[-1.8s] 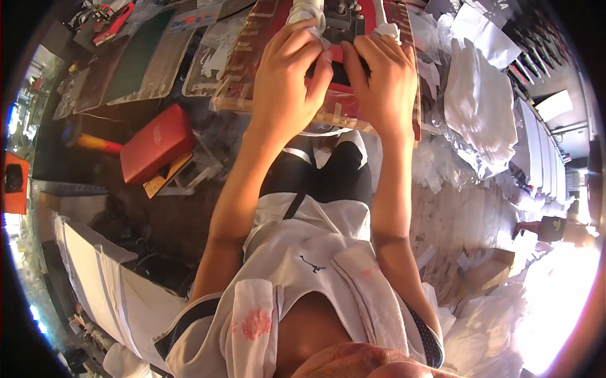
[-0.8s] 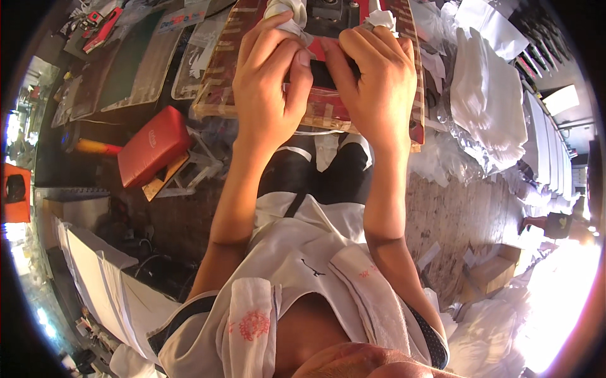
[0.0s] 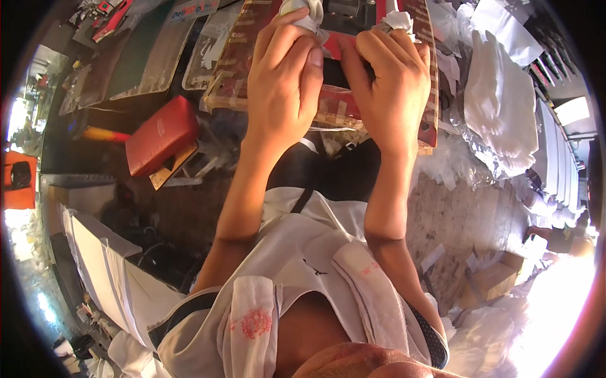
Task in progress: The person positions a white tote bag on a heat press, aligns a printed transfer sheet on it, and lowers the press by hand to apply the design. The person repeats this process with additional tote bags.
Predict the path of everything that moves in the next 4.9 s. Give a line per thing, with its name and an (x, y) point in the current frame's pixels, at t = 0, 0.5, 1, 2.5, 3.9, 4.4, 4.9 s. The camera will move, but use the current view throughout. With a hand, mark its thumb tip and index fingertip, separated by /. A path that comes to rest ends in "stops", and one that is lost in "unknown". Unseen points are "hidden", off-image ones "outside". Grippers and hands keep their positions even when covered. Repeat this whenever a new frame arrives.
red heat press lid with cloth-wrapped handle: (336, 36) (338, 32) (335, 29) (342, 20) hidden (334, 25) (332, 20)
left hand: (318, 48)/(325, 46) (317, 61)/(317, 57) (316, 61)/(321, 58) (319, 49)/(318, 47) unknown

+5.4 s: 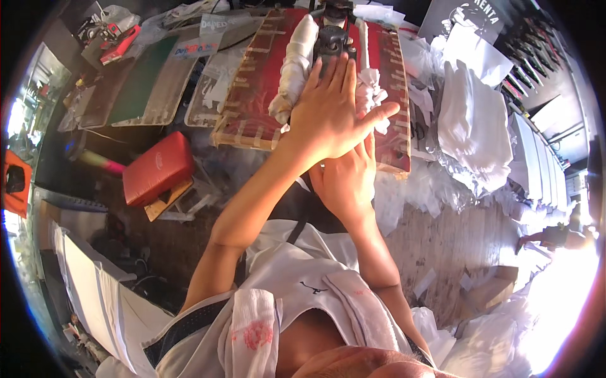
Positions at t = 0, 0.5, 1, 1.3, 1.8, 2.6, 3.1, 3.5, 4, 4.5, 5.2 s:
left hand: (387, 119)/(346, 64) (371, 118)/(345, 76) (355, 108)/(349, 82) (354, 111)/(349, 85) (314, 133)/(335, 132) (345, 236)/(317, 221) (338, 218)/(330, 207) (341, 213)/(339, 176) (334, 270)/(314, 244) (325, 165)/(333, 142) (322, 139)/(322, 113)
right hand: (307, 157)/(320, 122) (306, 158)/(318, 120) (306, 157)/(321, 118) (306, 161)/(319, 122) (334, 230)/(328, 175) (348, 278)/(351, 268) (349, 269)/(343, 254) (348, 246)/(340, 229) (326, 276)/(310, 256) (351, 199)/(350, 184) (327, 151)/(335, 115)

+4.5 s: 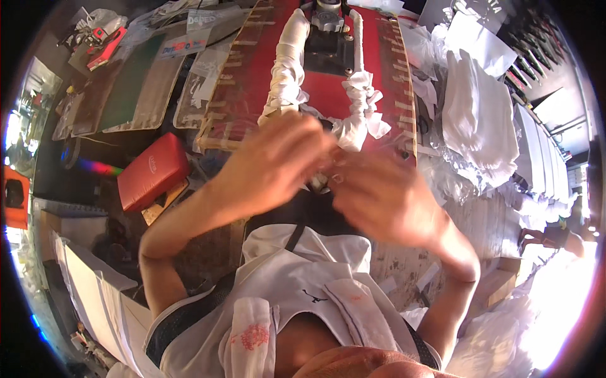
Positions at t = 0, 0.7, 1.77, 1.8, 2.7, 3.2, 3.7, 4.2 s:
left hand: (321, 172)/(330, 146) (318, 141)/(317, 111) unknown
right hand: (351, 210)/(350, 194) (324, 154)/(331, 114) (320, 153)/(331, 113) (320, 153)/(332, 113) (321, 153)/(331, 113) (324, 153)/(331, 113) (337, 155)/(334, 124) (339, 156)/(342, 127)

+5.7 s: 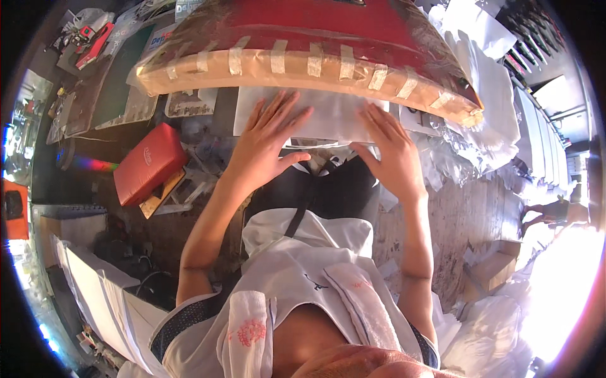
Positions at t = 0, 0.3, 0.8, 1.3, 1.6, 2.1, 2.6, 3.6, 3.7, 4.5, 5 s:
white tote bag with DepED print: (312, 106) (312, 106) (312, 106) (308, 72) (306, 73) (307, 72) (310, 70) (311, 68) (309, 68) (313, 78) (287, 110)
translucent transfer film strip: hidden (312, 60) (312, 60) (312, 60) (307, 59) (284, 52) (329, 50) (417, 95) (420, 113) hidden hidden
left hand: (305, 154)/(311, 107) (298, 154)/(309, 110) (295, 148)/(305, 108) (241, 58)/(251, 54) (240, 56)/(253, 55) (244, 55)/(254, 54) (240, 56)/(250, 55) (238, 53)/(245, 52) (240, 51)/(246, 51) (369, 154)/(380, 131) (204, 183)/(220, 182)
right hand: (358, 145)/(365, 113) (352, 159)/(357, 116) (358, 153)/(363, 117) (282, 59)/(287, 53) (262, 58)/(278, 46) (287, 49)/(294, 51) (339, 46)/(341, 51) (455, 126)/(451, 126) (456, 144)/(452, 144) (429, 158)/(425, 155) (374, 54)/(382, 50)

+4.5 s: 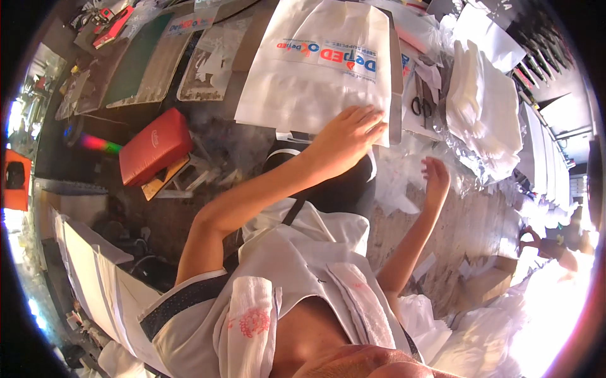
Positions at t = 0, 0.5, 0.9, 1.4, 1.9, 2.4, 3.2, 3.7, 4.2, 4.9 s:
white tote bag with DepED print: (320, 68) (294, 97) (291, 108) (468, 246) (406, 369) (388, 360) (442, 341) stops
plain white tote bag: (485, 104) (485, 104) (485, 104) (485, 104) (485, 104) (485, 104) (485, 104) (486, 112) (487, 111) (456, 136)
left hand: (370, 148)/(382, 127) (208, 163)/(223, 164) (203, 121)/(201, 121) (310, 113)/(315, 93) (417, 325)/(418, 320) (405, 331)/(411, 324) (380, 211)/(380, 213) (386, 208)/(386, 211) (367, 182)/(369, 185) (384, 192)/(379, 143)
right hand: (430, 161)/(427, 158) (381, 55)/(390, 51) (369, 56)/(379, 55) (518, 292)/(522, 289) outside outside (481, 100)/(488, 101) (481, 105)/(480, 104) (479, 99)/(483, 113) (494, 162)/(489, 135)

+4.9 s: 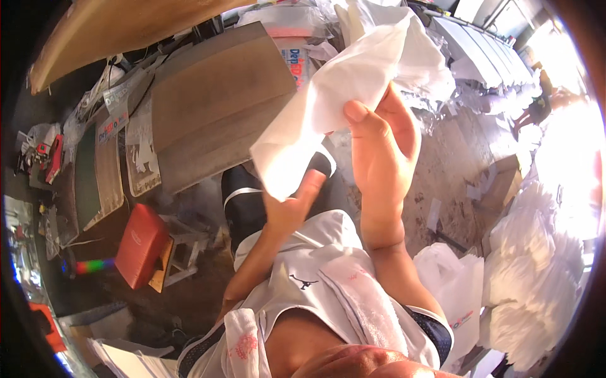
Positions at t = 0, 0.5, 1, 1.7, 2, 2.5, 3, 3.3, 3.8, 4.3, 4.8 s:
plain white tote bag: (331, 99) (260, 146) (268, 140) (230, 111) (227, 111) (216, 112) (216, 109) (220, 106) (222, 106) (216, 109) (216, 109)
printed DepED transfer sheet: (295, 62) (295, 62) (295, 62) (295, 62) (295, 62) (295, 62) (295, 62) (295, 62) (299, 70) (320, 69) (282, 111)
left hand: (322, 182)/(293, 144) (202, 137)/(201, 133) (215, 170)/(208, 159) (176, 88)/(168, 90) (177, 83)/(162, 82) (277, 167)/(268, 125) (272, 157)/(263, 120) (270, 158)/(262, 120) (270, 158)/(260, 121) (272, 132)/(269, 118) (283, 124)/(292, 106)
right hand: (371, 97)/(355, 76) (325, 106)/(328, 93) (332, 120)/(331, 114) (267, 74)/(280, 63) (273, 61)/(283, 50) (330, 91)/(330, 87) (311, 108)/(305, 96) (308, 104)/(307, 101) (310, 99)/(312, 97) (346, 64)/(346, 66) (308, 139)/(304, 130)

